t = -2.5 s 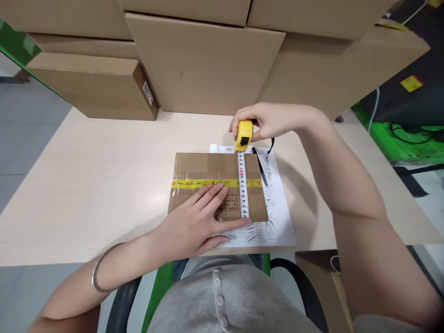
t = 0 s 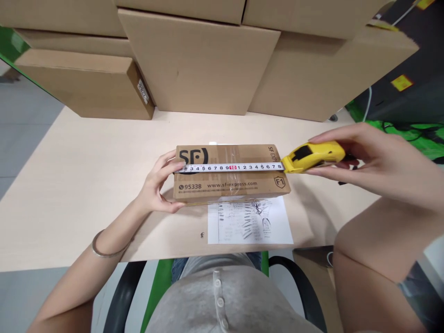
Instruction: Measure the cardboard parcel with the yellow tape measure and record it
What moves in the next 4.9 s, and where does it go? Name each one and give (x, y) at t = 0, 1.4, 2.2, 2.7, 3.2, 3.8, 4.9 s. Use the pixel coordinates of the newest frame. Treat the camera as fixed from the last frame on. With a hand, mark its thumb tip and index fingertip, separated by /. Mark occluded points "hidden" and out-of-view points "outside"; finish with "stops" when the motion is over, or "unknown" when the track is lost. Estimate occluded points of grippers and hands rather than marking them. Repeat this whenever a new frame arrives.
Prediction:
small cardboard parcel with yellow tape: (231, 173) (214, 188) stops
yellow tape measure: (314, 156) (217, 188) (217, 188) (217, 188) (217, 188) (217, 188) (242, 171)
black pen: hidden (258, 167) (302, 167) (301, 172) (302, 173) (260, 166) (250, 156)
left hand: (185, 207)/(181, 165) (174, 159)/(189, 161) (172, 159)/(182, 160) (173, 157)/(185, 160) (174, 158)/(185, 162) (156, 162)/(182, 159) (173, 175)/(182, 161)
right hand: (311, 170)/(303, 145) (255, 161)/(270, 169) (269, 169)/(277, 174) (264, 177)/(278, 179) (265, 177)/(278, 179) (258, 161)/(270, 174) (238, 186)/(232, 170)

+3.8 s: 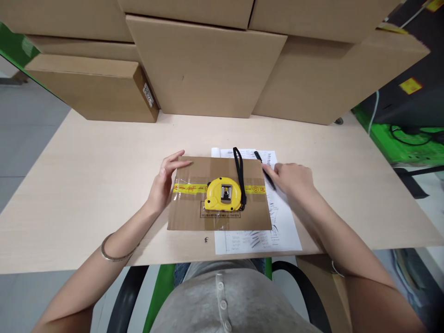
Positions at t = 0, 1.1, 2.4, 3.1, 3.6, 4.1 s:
yellow tape measure: (224, 194) (248, 177) (265, 231) (243, 141) (258, 196) (280, 170)
black pen: (265, 170) (257, 162) stops
left hand: (161, 167)/(187, 163) (178, 179)/(187, 165) (220, 236)/(233, 200) (234, 252)/(254, 227) (234, 257)/(252, 234) unknown
right hand: (263, 165)/(275, 179) (244, 192)/(238, 175) (266, 229)/(254, 234) (250, 143)/(236, 144) (272, 195)/(247, 198) (280, 168)/(281, 175)

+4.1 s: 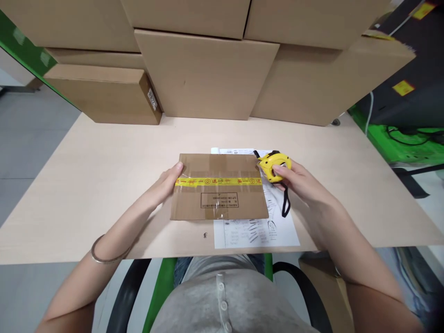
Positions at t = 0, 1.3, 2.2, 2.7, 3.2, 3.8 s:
small cardboard parcel with yellow tape: hidden (230, 182) (232, 177) (216, 186) stops
yellow tape measure: (275, 166) (203, 161) (274, 151) (213, 149) (222, 180) (222, 180)
black pen: (257, 154) hidden hidden hidden hidden (283, 154)
right hand: (274, 163)/(276, 170) (201, 173)/(186, 151) (267, 167)/(266, 150) (197, 162)/(197, 132) (235, 160)/(235, 148) (276, 161)/(277, 173)

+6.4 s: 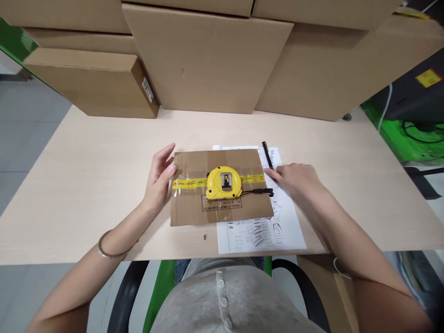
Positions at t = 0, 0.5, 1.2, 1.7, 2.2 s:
yellow tape measure: (224, 183) (214, 187) (213, 169) (286, 166) (190, 172)
left hand: (174, 164)/(175, 149) (156, 166)/(185, 162) (175, 178)/(182, 162) (175, 178)/(182, 162) (166, 170)/(182, 158)
right hand: (266, 167)/(281, 179) (205, 205)/(206, 177) (210, 183)/(205, 169) (276, 180)/(277, 167) (194, 180)/(187, 170)

